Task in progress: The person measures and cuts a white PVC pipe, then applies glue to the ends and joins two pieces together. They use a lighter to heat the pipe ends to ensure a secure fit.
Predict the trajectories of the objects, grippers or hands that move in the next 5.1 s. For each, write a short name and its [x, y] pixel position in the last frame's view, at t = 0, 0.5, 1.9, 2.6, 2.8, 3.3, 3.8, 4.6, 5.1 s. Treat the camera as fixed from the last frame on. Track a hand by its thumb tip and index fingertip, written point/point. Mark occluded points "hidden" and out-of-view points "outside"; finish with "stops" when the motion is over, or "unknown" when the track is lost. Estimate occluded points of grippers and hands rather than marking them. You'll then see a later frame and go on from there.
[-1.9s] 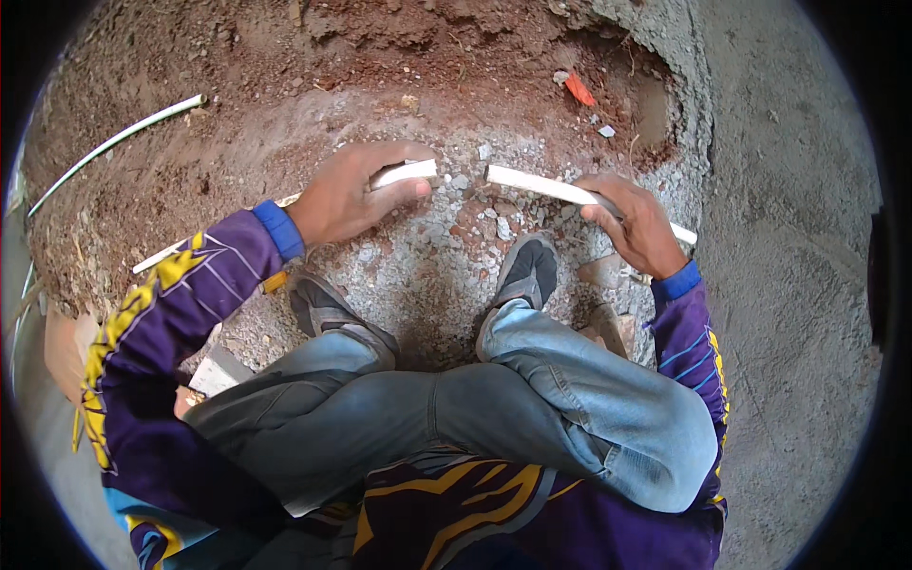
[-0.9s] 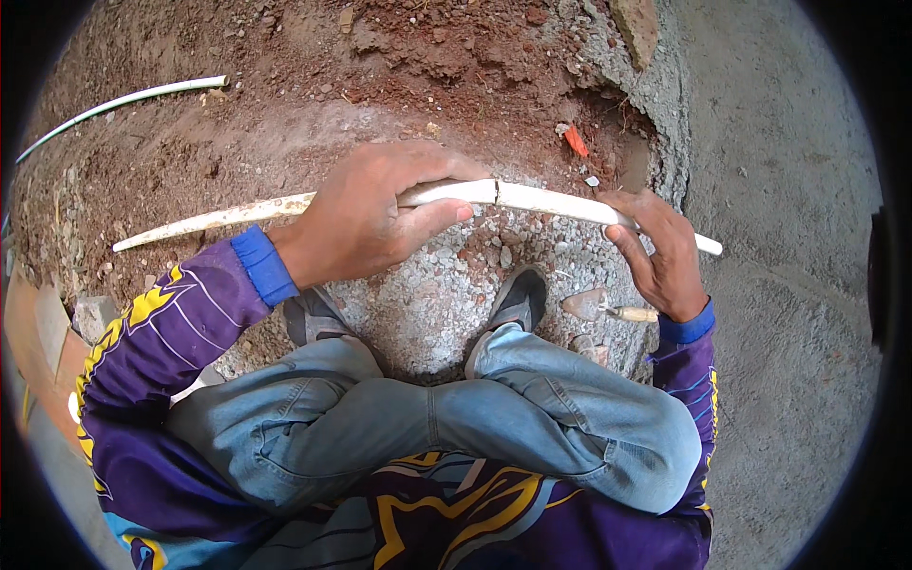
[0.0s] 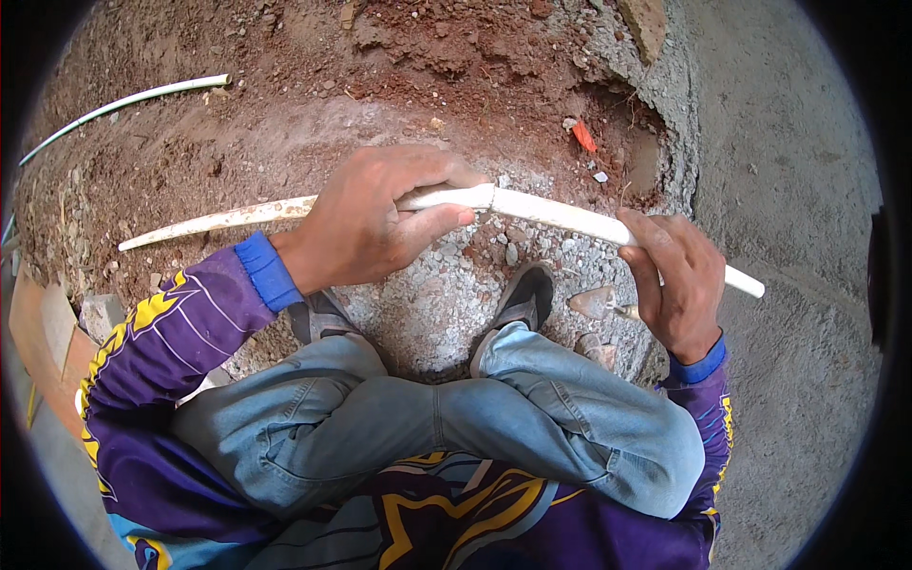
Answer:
short white PVC pipe with scorched end: [613, 229] [611, 226] [605, 228] [603, 221] [602, 224] [603, 220] [603, 232] [588, 243] [595, 244]
left hand: [467, 221]/[479, 181] [464, 224]/[476, 189] [465, 224]/[474, 186] [467, 217]/[474, 182] [467, 225]/[472, 187] [474, 235]/[477, 197] [478, 236]/[483, 208] [471, 241]/[476, 208] [464, 241]/[468, 206]
right hand: [626, 249]/[628, 213] [629, 244]/[629, 211] [627, 246]/[620, 213] [626, 238]/[619, 213] [623, 241]/[618, 209] [621, 241]/[614, 200] [617, 249]/[612, 222] [597, 258]/[588, 232] [609, 262]/[611, 231]

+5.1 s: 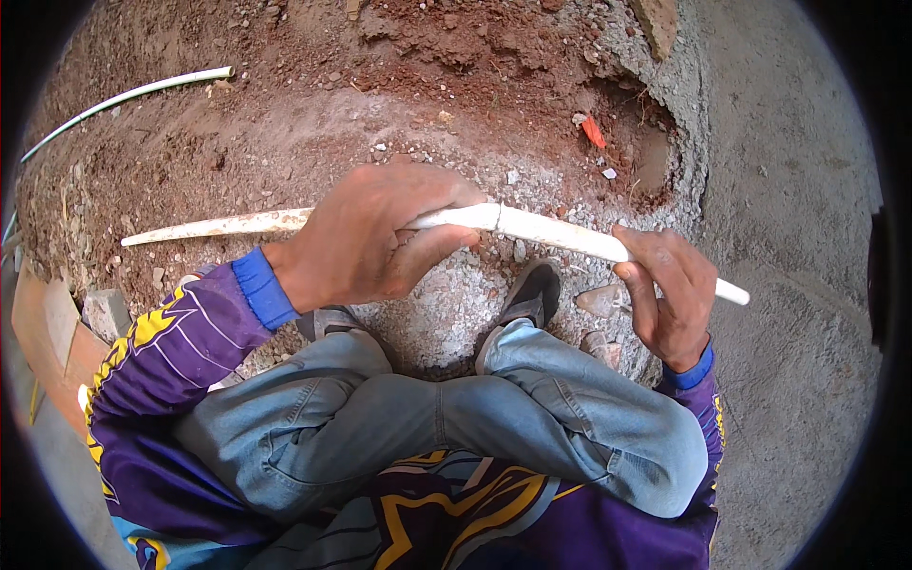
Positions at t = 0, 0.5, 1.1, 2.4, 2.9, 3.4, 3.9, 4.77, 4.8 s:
long stained white PVC pipe: [294, 219] [295, 220] [298, 214] [289, 209] [290, 207] [282, 217] [257, 228] [261, 195] [262, 195]
short white PVC pipe with scorched end: [607, 247] [609, 245] [614, 242] [615, 218] [609, 211] [603, 224] [588, 215] [627, 180] [629, 178]
left hand: [475, 242]/[480, 205] [472, 241]/[477, 206] [476, 237]/[482, 198] [477, 230]/[482, 198] [468, 232]/[472, 193] [420, 225]/[396, 220] [378, 219]/[374, 213] [391, 179]/[386, 174] [391, 180]/[386, 174]
right hand: [621, 265]/[624, 234] [622, 263]/[625, 229] [626, 258]/[633, 220] [627, 239]/[625, 193] [619, 223]/[610, 196] [596, 245]/[611, 205] [570, 240]/[612, 216] [607, 206]/[641, 171] [609, 206]/[642, 171]

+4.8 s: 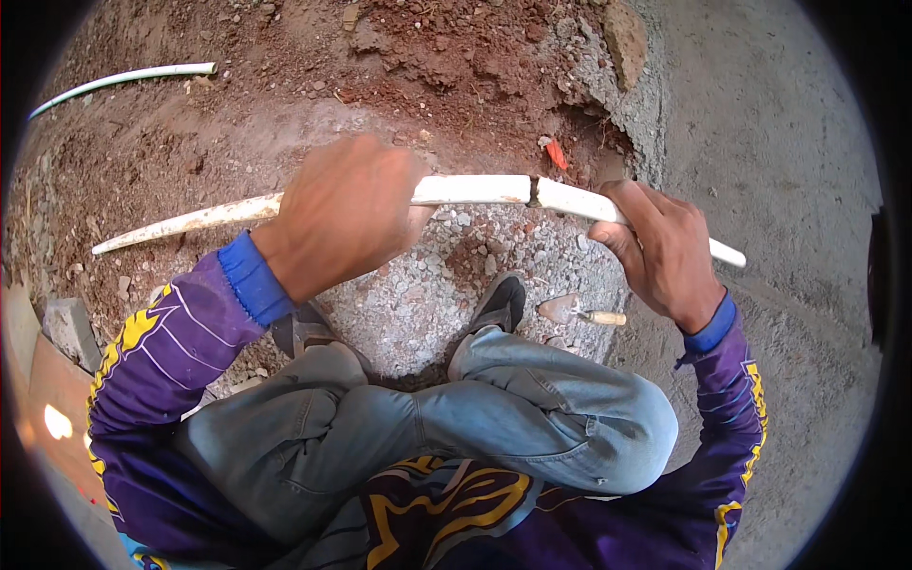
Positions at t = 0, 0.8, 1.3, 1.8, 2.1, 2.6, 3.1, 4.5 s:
long stained white PVC pipe: [268, 207] [251, 216] [251, 214] [270, 227] [276, 224] [278, 244] [280, 271] [262, 281]
short white PVC pipe with scorched end: [610, 209] [597, 208] [605, 215] [583, 226] [582, 227] [572, 245] [539, 289] [511, 297]
left hand: [401, 200]/[393, 194] [418, 218]/[392, 215] [405, 221]/[394, 213] [417, 225]/[402, 224] [425, 217]/[414, 212] [404, 254]/[402, 244] [399, 288]/[405, 277] [364, 294]/[375, 280]
right hand: [593, 232]/[620, 204] [581, 231]/[586, 196] [577, 237]/[597, 201] [574, 244]/[594, 218] [568, 252]/[594, 230] [562, 264]/[586, 231] [522, 307]/[551, 286] [494, 317]/[530, 296]

